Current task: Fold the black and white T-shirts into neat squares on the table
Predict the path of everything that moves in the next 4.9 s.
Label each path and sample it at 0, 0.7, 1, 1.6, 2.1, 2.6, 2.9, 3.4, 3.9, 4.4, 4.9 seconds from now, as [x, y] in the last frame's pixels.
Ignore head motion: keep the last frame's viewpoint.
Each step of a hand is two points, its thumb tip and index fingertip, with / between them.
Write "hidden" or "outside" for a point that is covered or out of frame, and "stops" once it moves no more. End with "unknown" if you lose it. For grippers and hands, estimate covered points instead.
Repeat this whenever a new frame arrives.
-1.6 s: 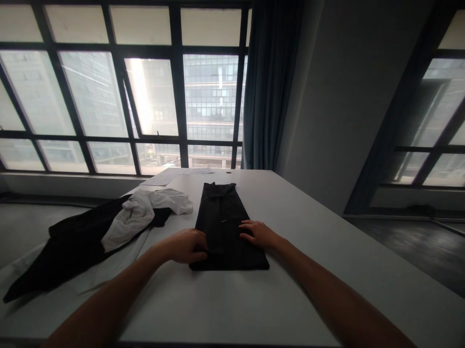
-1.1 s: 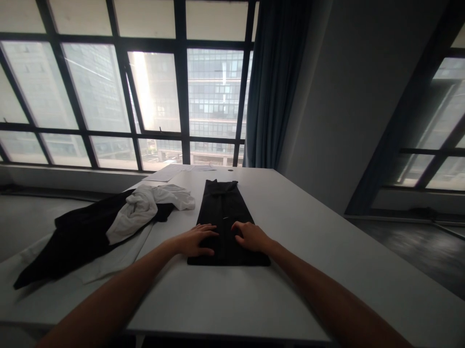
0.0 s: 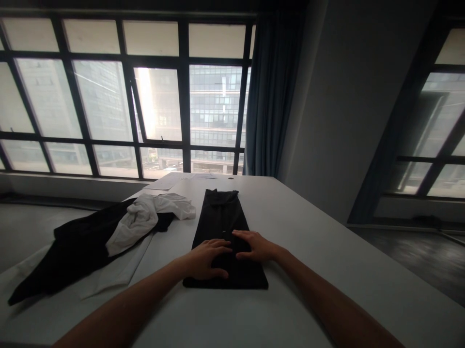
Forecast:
black T-shirt: [224, 235] [230, 242] [230, 242] [231, 245] [229, 234] [227, 237] [228, 237] stops
left hand: [227, 277]/[234, 251] [199, 245]/[209, 244] [199, 256]/[204, 255] [202, 257]/[202, 256] [204, 233]/[200, 233] [207, 238]/[202, 221] [206, 234]/[210, 221] [201, 250]/[210, 215] [203, 237]/[203, 226] [197, 244]/[206, 241] [199, 246]/[208, 241]
right hand: [237, 256]/[231, 233] [269, 241]/[255, 235] [265, 248]/[255, 246] [262, 248]/[258, 248] [254, 231]/[254, 230] [247, 237]/[245, 224] [248, 224]/[245, 225] [252, 237]/[244, 225] [252, 239]/[247, 228] [261, 241]/[249, 235] [262, 239]/[255, 237]

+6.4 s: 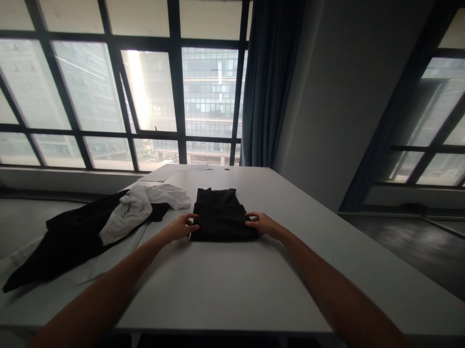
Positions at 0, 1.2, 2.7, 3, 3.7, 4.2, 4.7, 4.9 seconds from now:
black T-shirt: [221, 217] [220, 220] [218, 214] [219, 216] [217, 221] [226, 226] stops
left hand: [200, 229]/[199, 221] [201, 222]/[198, 208] [211, 229]/[213, 217] [212, 242]/[216, 225] [192, 232]/[200, 234] [202, 225]/[201, 215] [221, 249]/[226, 232] [219, 249]/[222, 231]
right hand: [244, 224]/[244, 217] [241, 227]/[239, 214] [233, 224]/[236, 214] [231, 234]/[233, 220] [253, 227]/[245, 228] [250, 227]/[251, 217] [229, 235]/[230, 223] unknown

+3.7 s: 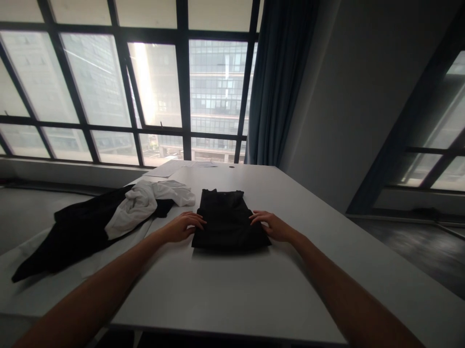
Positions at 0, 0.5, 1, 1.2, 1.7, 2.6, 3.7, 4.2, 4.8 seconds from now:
black T-shirt: [227, 222] [234, 230] [232, 227] [233, 227] [328, 219] [352, 226] stops
white T-shirt: [143, 202] [143, 202] [143, 202] [143, 202] [143, 202] [158, 194] [232, 193] [225, 198] [228, 221]
left hand: [197, 230]/[205, 232] [207, 223]/[206, 213] [226, 248]/[231, 231] [224, 248]/[227, 230] [219, 245]/[221, 231] [167, 194]/[161, 196] [190, 179]/[189, 183] [169, 174]/[166, 175] [193, 200]/[190, 197]
right hand: [259, 227]/[250, 227] [256, 227]/[257, 216] [235, 234]/[235, 222] unknown

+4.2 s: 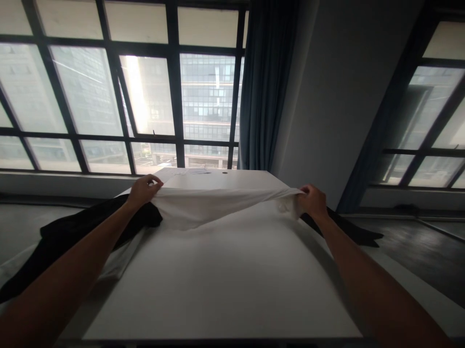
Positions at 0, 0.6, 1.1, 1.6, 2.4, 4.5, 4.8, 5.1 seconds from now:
white T-shirt: [217, 204] [222, 226] [228, 183] [227, 214] hidden [216, 225] [224, 219] [227, 212]
left hand: [162, 183]/[159, 183] [187, 207]/[184, 204] [189, 173]/[191, 170] [184, 230]/[189, 226] [193, 229]/[195, 233] [207, 206]/[206, 205] [206, 200]/[200, 195] [202, 194]/[199, 189]
right hand: [299, 192]/[298, 191] [269, 218]/[264, 209] [272, 182]/[270, 180] [265, 225]/[266, 217] unknown

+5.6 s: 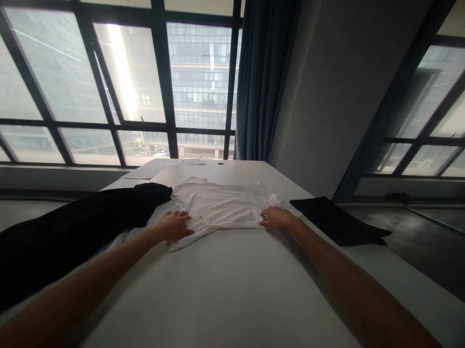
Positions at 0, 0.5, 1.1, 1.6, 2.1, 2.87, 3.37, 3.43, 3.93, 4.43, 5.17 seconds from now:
white T-shirt: [224, 208] [223, 212] [222, 215] [226, 216] [226, 219] [227, 221] [228, 231] [224, 230] [219, 238] [223, 237] [223, 219]
left hand: [193, 230]/[192, 219] [179, 249]/[180, 244] [175, 251]/[179, 225] [181, 251]/[187, 229] [165, 270]/[180, 231] [186, 264]/[196, 236] [162, 313]/[195, 246] [160, 316]/[196, 249] [199, 195]/[198, 198] [195, 193]/[190, 190] [199, 187]/[197, 182]
right hand: [260, 222]/[261, 216] [285, 219]/[283, 219] [290, 218]/[289, 214] [290, 222]/[287, 215] [300, 226]/[299, 221] [317, 229]/[309, 219] [293, 213]/[294, 209] [282, 206]/[284, 202] [259, 190]/[258, 184] [266, 182]/[269, 181] [252, 187]/[253, 186]

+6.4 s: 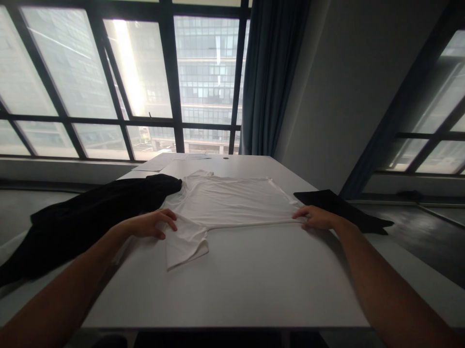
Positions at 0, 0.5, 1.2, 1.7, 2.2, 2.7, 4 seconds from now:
white T-shirt: [229, 204] [230, 205] [234, 206] [233, 208] [234, 211] [236, 212] [231, 211]
left hand: [167, 236]/[174, 231] [172, 230]/[171, 230] [177, 214]/[175, 205] [172, 221]/[172, 210] [176, 224]/[177, 209] [189, 231]/[189, 227] [169, 219]/[170, 215]
right hand: [303, 227]/[294, 219] [299, 220]/[300, 221] [300, 215]/[298, 208] [300, 217]/[299, 209] [307, 216]/[299, 205] [297, 214]/[293, 212] [298, 209]/[294, 208]

